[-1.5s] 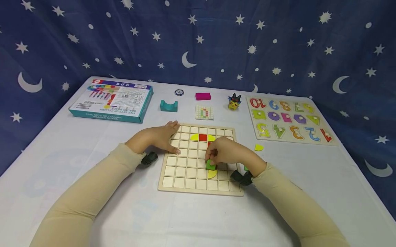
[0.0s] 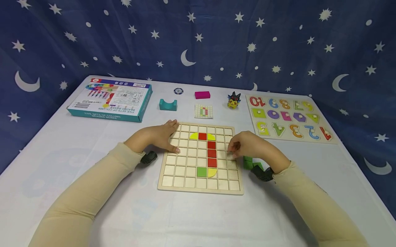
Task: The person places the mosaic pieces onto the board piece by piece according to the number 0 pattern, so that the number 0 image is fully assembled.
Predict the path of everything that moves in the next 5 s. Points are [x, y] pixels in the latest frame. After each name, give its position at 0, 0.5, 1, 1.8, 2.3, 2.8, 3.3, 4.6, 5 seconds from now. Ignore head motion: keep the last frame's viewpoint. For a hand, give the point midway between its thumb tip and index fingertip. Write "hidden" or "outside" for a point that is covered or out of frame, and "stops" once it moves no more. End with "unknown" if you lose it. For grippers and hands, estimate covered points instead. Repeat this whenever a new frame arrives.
yellow quarter-circle tile: hidden hidden hidden [257, 147] [249, 143] [229, 147] [206, 159] [191, 171] [191, 171]
right hand: [231, 155] [246, 157] [248, 154] [256, 148] [247, 143] [226, 148] [205, 156] [198, 163] [223, 155]

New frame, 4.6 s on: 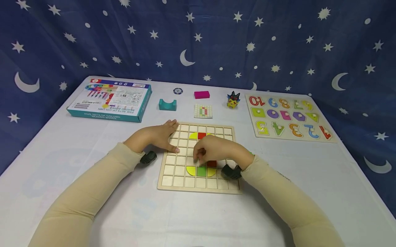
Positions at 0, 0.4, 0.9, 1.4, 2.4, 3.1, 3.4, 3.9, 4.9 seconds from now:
green square tile: [248, 156] [248, 156] [248, 156] [247, 156] [229, 142] [196, 139] [192, 142] stops
right hand: [197, 162] [222, 155] [244, 154] [245, 156] [227, 139] [195, 137] [190, 140] [195, 140] [241, 160]

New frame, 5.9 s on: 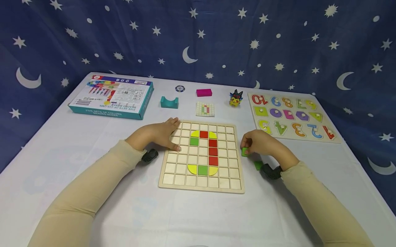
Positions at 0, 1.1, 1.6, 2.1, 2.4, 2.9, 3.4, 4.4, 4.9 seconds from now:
green square tile: [245, 152] [204, 144] [194, 149] stops
green square tile: [259, 165] [259, 165] [259, 165] [259, 165] [259, 165] [259, 165] [258, 165] [250, 151] [229, 148]
right hand: [244, 151] [202, 142] [191, 148] [194, 146] [210, 148] [242, 155] [255, 165] [248, 149] [228, 146]

